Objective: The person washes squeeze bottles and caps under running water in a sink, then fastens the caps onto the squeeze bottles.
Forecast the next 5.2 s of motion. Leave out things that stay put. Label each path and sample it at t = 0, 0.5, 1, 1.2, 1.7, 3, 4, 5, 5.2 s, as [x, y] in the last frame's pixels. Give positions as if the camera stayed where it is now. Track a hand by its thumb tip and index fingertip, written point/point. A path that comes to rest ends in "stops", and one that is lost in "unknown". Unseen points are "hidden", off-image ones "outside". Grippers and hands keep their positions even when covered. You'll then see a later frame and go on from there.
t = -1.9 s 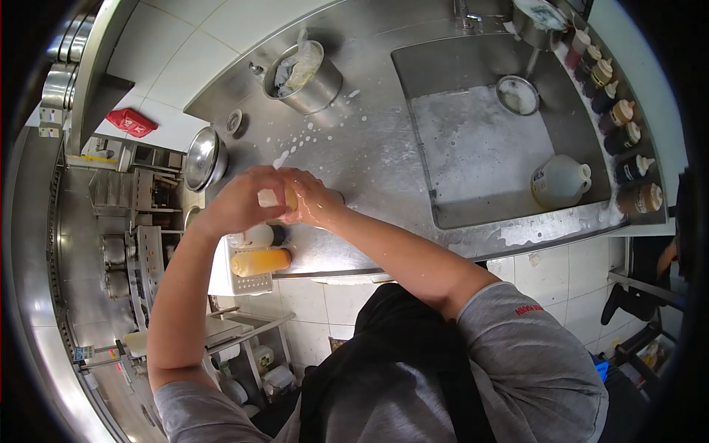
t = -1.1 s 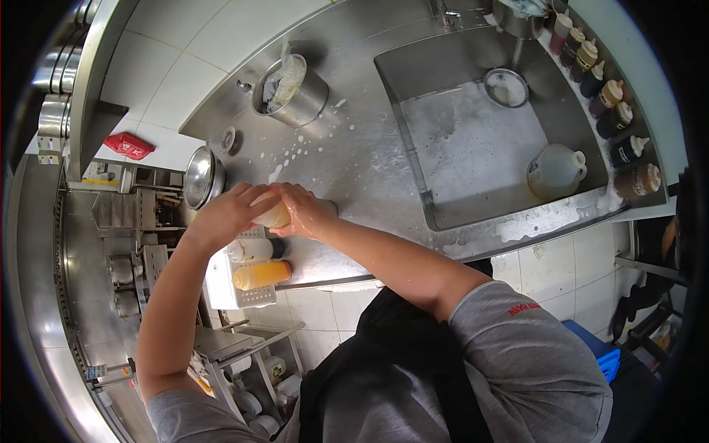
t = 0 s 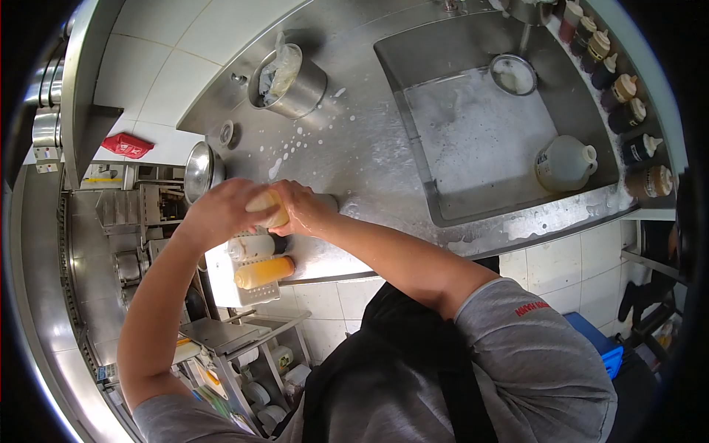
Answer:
large translucent squeeze bottle: [288, 208] [288, 208] [282, 210] [280, 210] [278, 257] stops
wide translucent nozzle cap: [257, 204] [259, 202] [253, 210] [256, 210] [245, 264] stops
brown sauce squeeze bottle: [647, 183] [647, 183] [647, 183] [647, 183] [647, 183] [507, 55] [439, 45] [439, 34] [442, 16]
brown-tinted nozzle cap: [665, 181] [665, 181] [665, 181] [665, 181] [665, 181] [507, 13] outside outside outside
left hand: [254, 222]/[266, 196] [256, 220]/[266, 198] [258, 232]/[262, 199] [252, 237]/[259, 201] [257, 281]/[249, 250] [446, 74]/[419, 51] [416, 18]/[432, 24] [429, 47]/[449, 48] [419, 12]/[425, 17]
right hand: [274, 231]/[272, 189] [274, 231]/[272, 190] [273, 232]/[271, 192] [272, 237]/[267, 196] [636, 170]/[665, 194] [505, 58]/[497, 3] [429, 24]/outside [425, 3]/outside outside

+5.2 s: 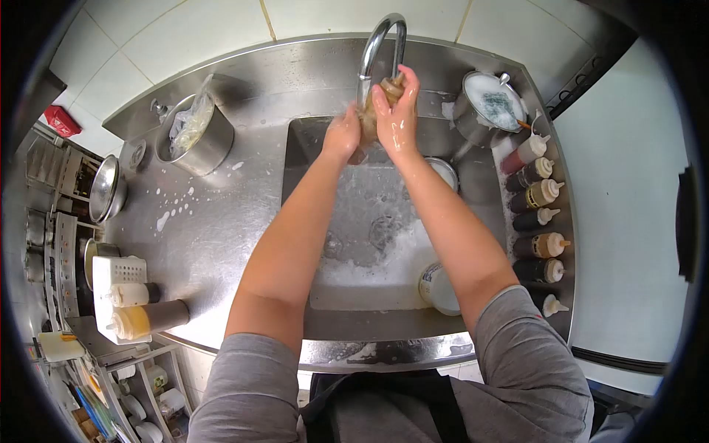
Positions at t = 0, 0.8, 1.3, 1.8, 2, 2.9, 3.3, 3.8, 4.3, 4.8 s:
brown sauce squeeze bottle: [370, 120] [363, 140] [349, 157] [311, 217] [289, 234] [188, 305] [191, 307] stops
brown-tinted nozzle cap: [393, 86] [381, 100] [352, 140] [285, 225] [247, 261] [356, 154] [361, 153] [355, 140] [362, 99] [266, 198]
left hand: [347, 107]/[354, 112] [353, 117]/[355, 111] [376, 174]/[348, 138] [327, 243]/[302, 201] [301, 255]/[273, 220] [184, 305]/[161, 298] [193, 311]/[176, 304] [266, 265]/[256, 262] [362, 87]/[375, 89] [314, 317]/[315, 297]
right hand: [369, 92]/[395, 70] [356, 113]/[376, 84] [338, 157]/[358, 137] [306, 244]/[296, 208] [284, 269]/[265, 237] [350, 165]/[357, 143] [357, 162]/[363, 145] [347, 149]/[355, 130] [363, 116]/[368, 96] [372, 227]/[367, 214]

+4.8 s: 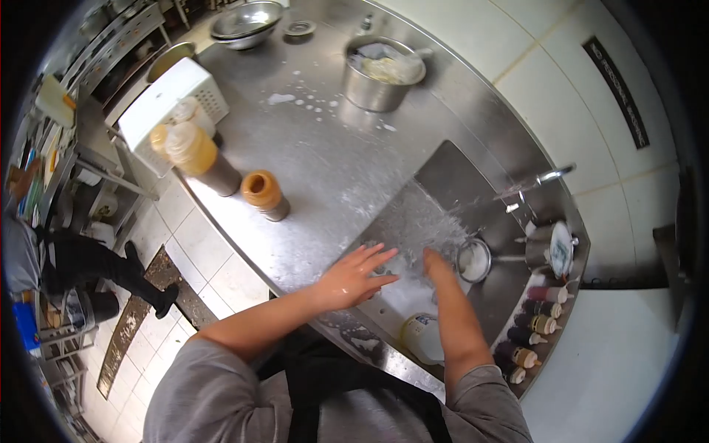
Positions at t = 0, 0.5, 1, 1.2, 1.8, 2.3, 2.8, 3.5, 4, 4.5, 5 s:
brown sauce squeeze bottle: [265, 194] [277, 190] [278, 189] [278, 189] [277, 185] [262, 141] stops
brown-tinted nozzle cap: [442, 188] [310, 194] [242, 180] [228, 183] [239, 179] [256, 127] stops
small black squeeze bottle: [557, 321] [557, 321] [557, 321] [557, 321] [557, 321] [557, 321] [495, 389] [505, 284] [490, 213] [496, 199] [494, 201]
small white nozzle cap: [545, 370] [545, 370] [545, 370] [545, 370] [545, 370] [545, 370] [500, 398] [503, 278] [513, 197] [527, 193] [522, 199]
left hand: [374, 290]/[398, 277] [280, 211]/[267, 167] [275, 209]/[265, 173] [275, 209]/[266, 174] [277, 205]/[263, 170] [283, 145]/[247, 122] [342, 341]/[383, 308] [368, 131]/[349, 108] [504, 178]/[504, 184] [481, 180]/[485, 179] [479, 181]/[481, 189]
right hand: [422, 256]/[426, 243] [327, 208]/[323, 179] [265, 195]/[262, 168] [241, 188]/[259, 166] [247, 190]/[257, 171] [462, 351]/[477, 367] [496, 380]/[504, 395] [471, 280]/[500, 269] [498, 189]/[523, 183] [515, 183]/[539, 186] [513, 186]/[514, 183]

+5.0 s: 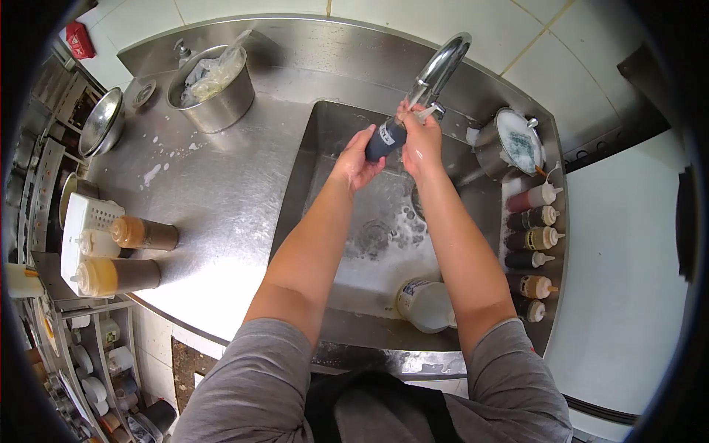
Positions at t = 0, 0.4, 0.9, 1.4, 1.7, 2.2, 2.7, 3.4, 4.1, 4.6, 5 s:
small black squeeze bottle: [387, 138] [380, 138] [367, 168] [336, 262] [322, 251] [301, 240] [296, 215] [385, 116] [333, 162] [217, 212] [175, 244]
small white nozzle cap: [422, 115] [420, 118] [384, 157] [326, 270] [201, 289] [245, 260] [245, 225] [410, 113] [321, 153] [305, 155] [378, 142]
left hand: [367, 124]/[377, 130] [359, 130]/[373, 131] [393, 186]/[372, 140] [353, 296]/[375, 254] [337, 287]/[363, 230] [318, 280]/[341, 219] [318, 249]/[326, 199] [397, 140]/[396, 105] [356, 185]/[344, 141] [243, 237]/[230, 192] [198, 253]/[182, 226]
right hand: [404, 107]/[406, 102] [396, 106]/[395, 104] [369, 152]/[395, 143] [354, 274]/[356, 262] [313, 319]/[279, 248] [330, 266]/[311, 259] [289, 202]/[303, 158] [407, 124]/[414, 114] [337, 152]/[343, 132] [321, 165]/[325, 135] [373, 149]/[382, 136]

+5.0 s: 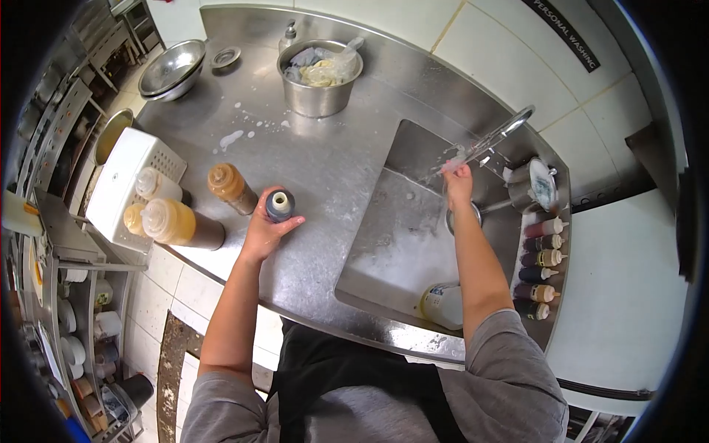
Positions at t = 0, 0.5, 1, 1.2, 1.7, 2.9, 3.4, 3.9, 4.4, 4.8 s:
small black squeeze bottle: [279, 206] [279, 208] [282, 208] [279, 208] [279, 209] [277, 211] [250, 227] [245, 242] stops
small white nozzle cap: [452, 165] [408, 178] [324, 205] [235, 217] [241, 213] [237, 213] [243, 224] [231, 237] stops
dark sauce squeeze bottle: [527, 308] [527, 308] [527, 308] [527, 308] [527, 308] [527, 308] [527, 308] [528, 307] [516, 310] [472, 241]
beige translucent nozzle cap: [542, 311] [542, 311] [542, 311] [542, 311] [542, 311] [542, 311] [542, 311] [544, 311] [536, 305] [487, 226]
left hand: [303, 220]/[287, 192] [302, 222]/[286, 195] [301, 220]/[288, 195] [299, 219]/[285, 193] [297, 220]/[284, 195] [295, 223]/[285, 196] [268, 230]/[246, 208] [256, 285]/[244, 268] [428, 268]/[430, 226] [344, 142]/[317, 123]
right hand: [443, 168]/[451, 160] [426, 232]/[426, 223] [336, 209]/[343, 197] [279, 214]/[269, 197] [272, 217]/[292, 194] [269, 220]/[271, 201] [270, 258]/[292, 214] [536, 299]/[546, 317] [526, 304]/[554, 306] [473, 235]/[489, 213]

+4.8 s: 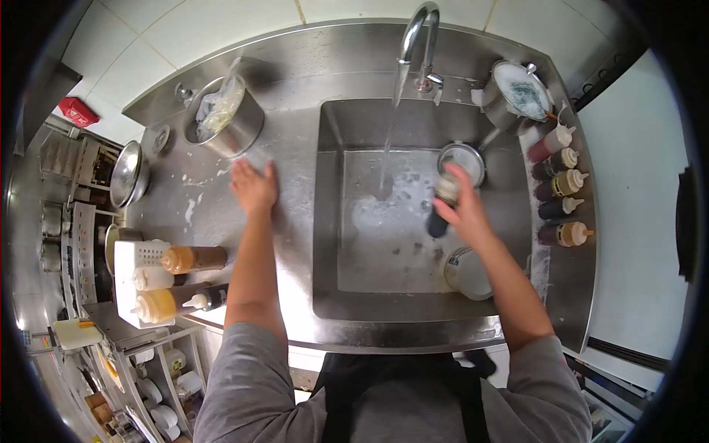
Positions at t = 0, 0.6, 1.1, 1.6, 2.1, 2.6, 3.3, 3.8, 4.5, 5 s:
dark sauce squeeze bottle: [442, 207] [387, 133] [391, 133] [385, 143] [356, 204] [342, 241] [264, 247] [234, 259] stops
beige translucent nozzle cap: [449, 185] [396, 94] [394, 93] [390, 106] [346, 206] [327, 259] [383, 118] [396, 150] [200, 279] [209, 271]
left hand: [269, 163]/[240, 160] [365, 119]/[386, 125] [383, 106]/[401, 115] [371, 136]/[394, 143] [386, 221]/[367, 182] [370, 254]/[365, 213] [296, 251]/[276, 228] [263, 258]/[242, 240] stops
right hand: [436, 202]/[447, 166] [384, 101]/[396, 74] [378, 97]/[389, 80] [381, 115]/[390, 89] [347, 211]/[347, 168] [353, 277]/[335, 256] [382, 122]/[395, 117] [391, 148]/[400, 139] [233, 278]/[215, 260] [236, 276]/[233, 242]

